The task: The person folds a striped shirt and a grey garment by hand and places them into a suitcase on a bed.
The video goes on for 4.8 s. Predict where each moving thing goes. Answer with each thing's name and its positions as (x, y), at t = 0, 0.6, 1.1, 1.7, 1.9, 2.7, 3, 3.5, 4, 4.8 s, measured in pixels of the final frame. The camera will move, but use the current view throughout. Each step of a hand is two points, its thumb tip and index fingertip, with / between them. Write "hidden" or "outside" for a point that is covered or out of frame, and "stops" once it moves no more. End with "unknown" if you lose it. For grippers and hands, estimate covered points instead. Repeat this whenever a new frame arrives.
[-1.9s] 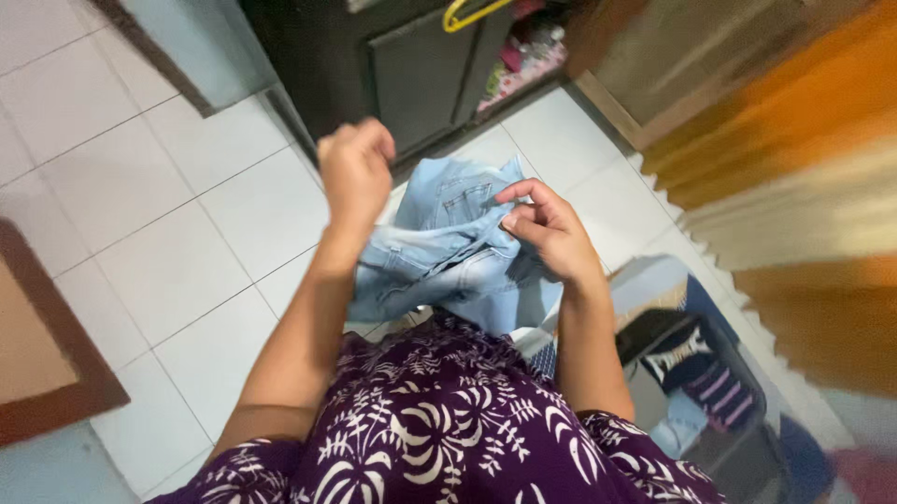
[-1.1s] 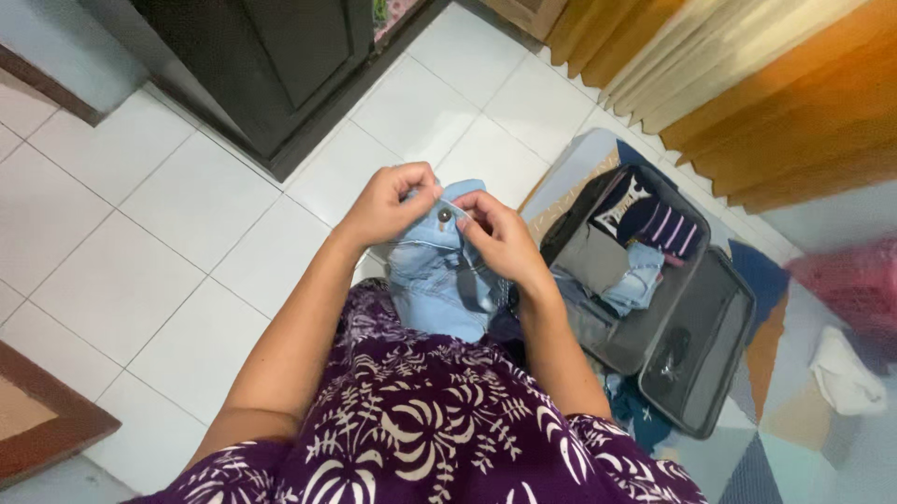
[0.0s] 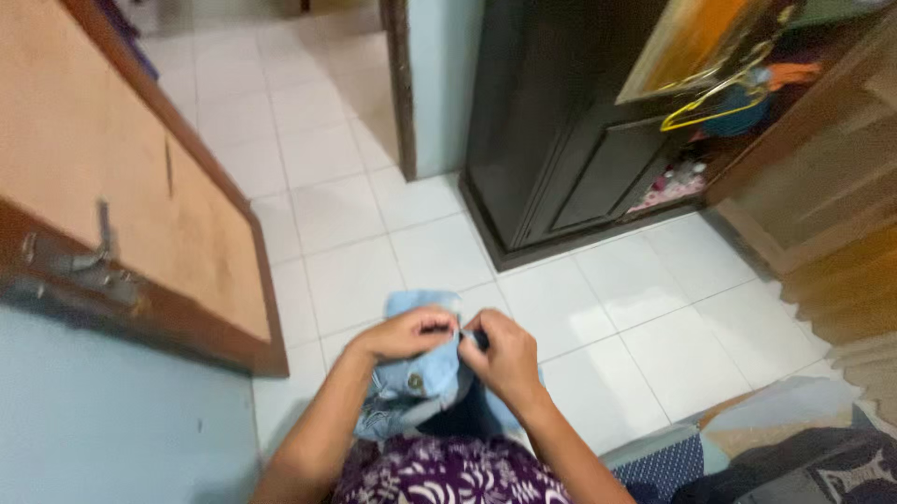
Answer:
light blue jeans: (432, 378) (395, 373) (402, 365) (441, 408) (437, 405) (475, 400) (527, 403) (633, 471) outside outside
left hand: (450, 343)/(454, 341) (424, 341)/(421, 339) (401, 288)/(396, 288) (445, 386)/(439, 391) (461, 355)/(461, 353) (505, 354)/(502, 356) (555, 386)/(539, 384) (656, 451)/(638, 449) outside outside
right hand: (466, 337)/(473, 330) (433, 337)/(431, 325) (459, 339)/(455, 333) (434, 396)/(419, 385) (451, 403)/(438, 389) (530, 381)/(527, 368) (565, 406)/(569, 390) (680, 482)/(687, 465) outside outside

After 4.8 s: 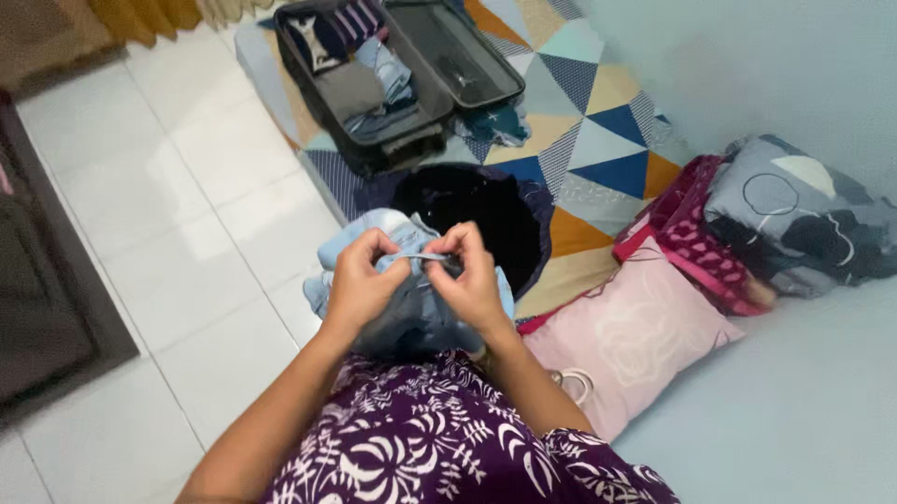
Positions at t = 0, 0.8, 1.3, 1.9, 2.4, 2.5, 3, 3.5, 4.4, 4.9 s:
light blue jeans: (411, 294) (386, 356) (385, 369) (346, 398) (331, 418) (323, 421) (298, 421) (276, 435) (379, 356) (418, 351)
left hand: (403, 260)/(394, 258) (392, 337)/(388, 321) (382, 352)/(386, 339) (308, 401)/(313, 393) (301, 402)/(306, 396) (298, 405)/(305, 399) (262, 408)/(266, 400) (231, 435)/(231, 425) (348, 322)/(344, 338) (409, 323)/(398, 337)
right hand: (433, 257)/(446, 243) (409, 331)/(428, 319) (410, 354)/(412, 332) (388, 393)/(382, 381) (350, 378)/(352, 377) (339, 387)/(342, 375) (334, 390)/(307, 364) (302, 381)/(291, 351) (391, 326)/(385, 317) (429, 328)/(427, 321)

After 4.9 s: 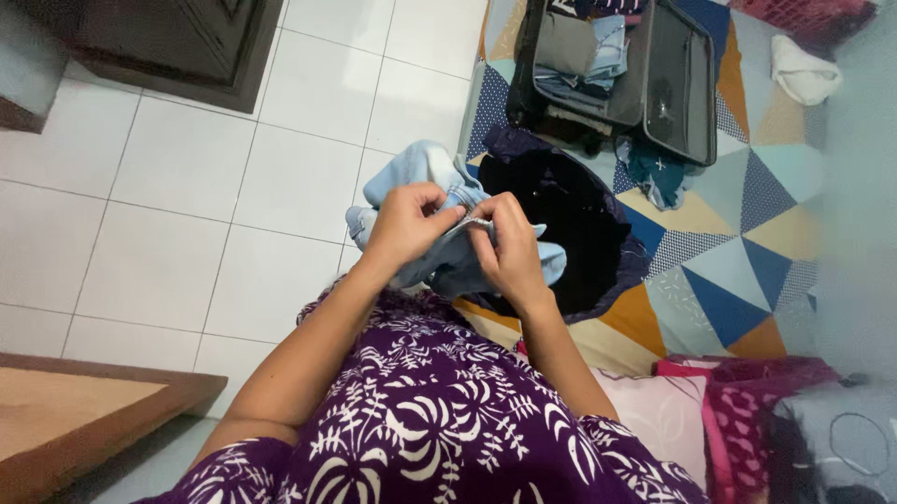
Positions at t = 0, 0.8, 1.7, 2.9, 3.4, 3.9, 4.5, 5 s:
light blue jeans: (448, 235) (451, 232) (462, 253) (466, 251) (458, 244) (470, 243) (464, 248) (472, 245)
left hand: (461, 211)/(442, 216) (459, 209)/(456, 214) (460, 224)/(451, 223) (471, 231)/(467, 217) (473, 238)/(461, 225) (479, 231)/(470, 222) (472, 241)/(467, 232) (461, 224)/(461, 218)
right hand: (474, 223)/(478, 215) (472, 219)/(474, 202) (473, 242)/(490, 207) (481, 231)/(499, 217) (484, 227)/(507, 218) (485, 226)/(510, 219) (481, 233)/(508, 223) (520, 217)/(522, 217)

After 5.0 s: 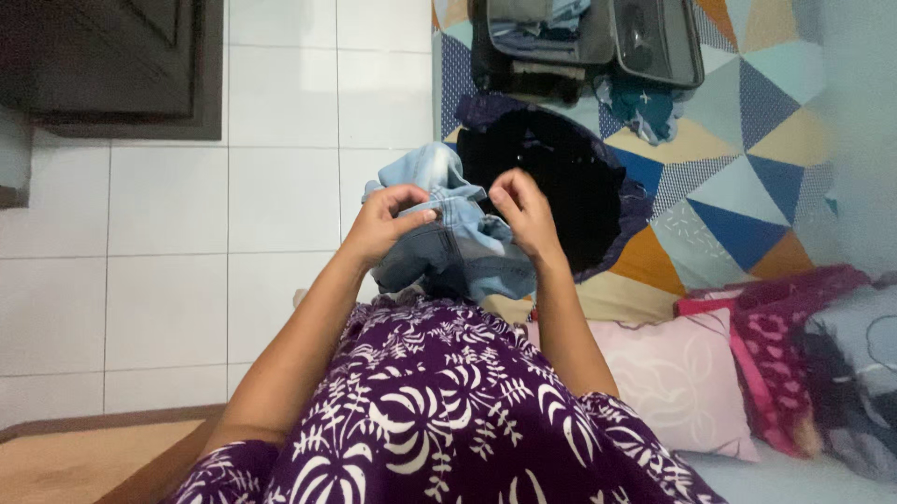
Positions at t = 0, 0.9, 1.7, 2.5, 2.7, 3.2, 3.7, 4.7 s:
light blue jeans: (448, 235) (430, 256) (399, 268) (413, 271) (417, 269) (418, 273) (426, 275) (418, 273)
left hand: (432, 217)/(432, 211) (424, 240)/(461, 209) (409, 223)/(406, 210) (426, 207)/(423, 207) (428, 202)/(426, 204) (431, 211)/(418, 214) (439, 238)/(435, 206) (421, 235)/(424, 220)
right hand: (492, 196)/(496, 195) (443, 294)/(417, 273) (452, 237)/(436, 229) (450, 249)/(435, 245) (440, 242)/(441, 242) (442, 241)/(440, 227) (442, 240)/(441, 224) (434, 240)/(436, 228)

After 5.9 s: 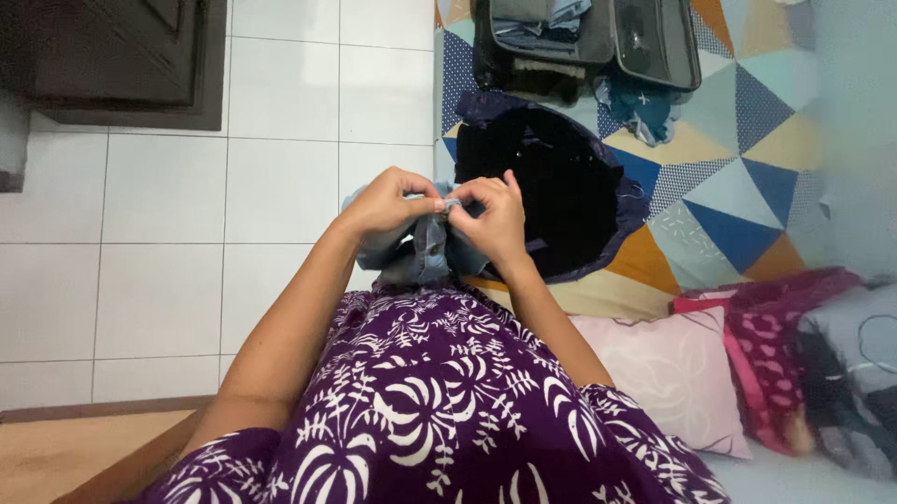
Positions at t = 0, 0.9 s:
light blue jeans: (423, 244) (445, 248)
right hand: (450, 206)/(455, 203) (440, 236)/(449, 210)

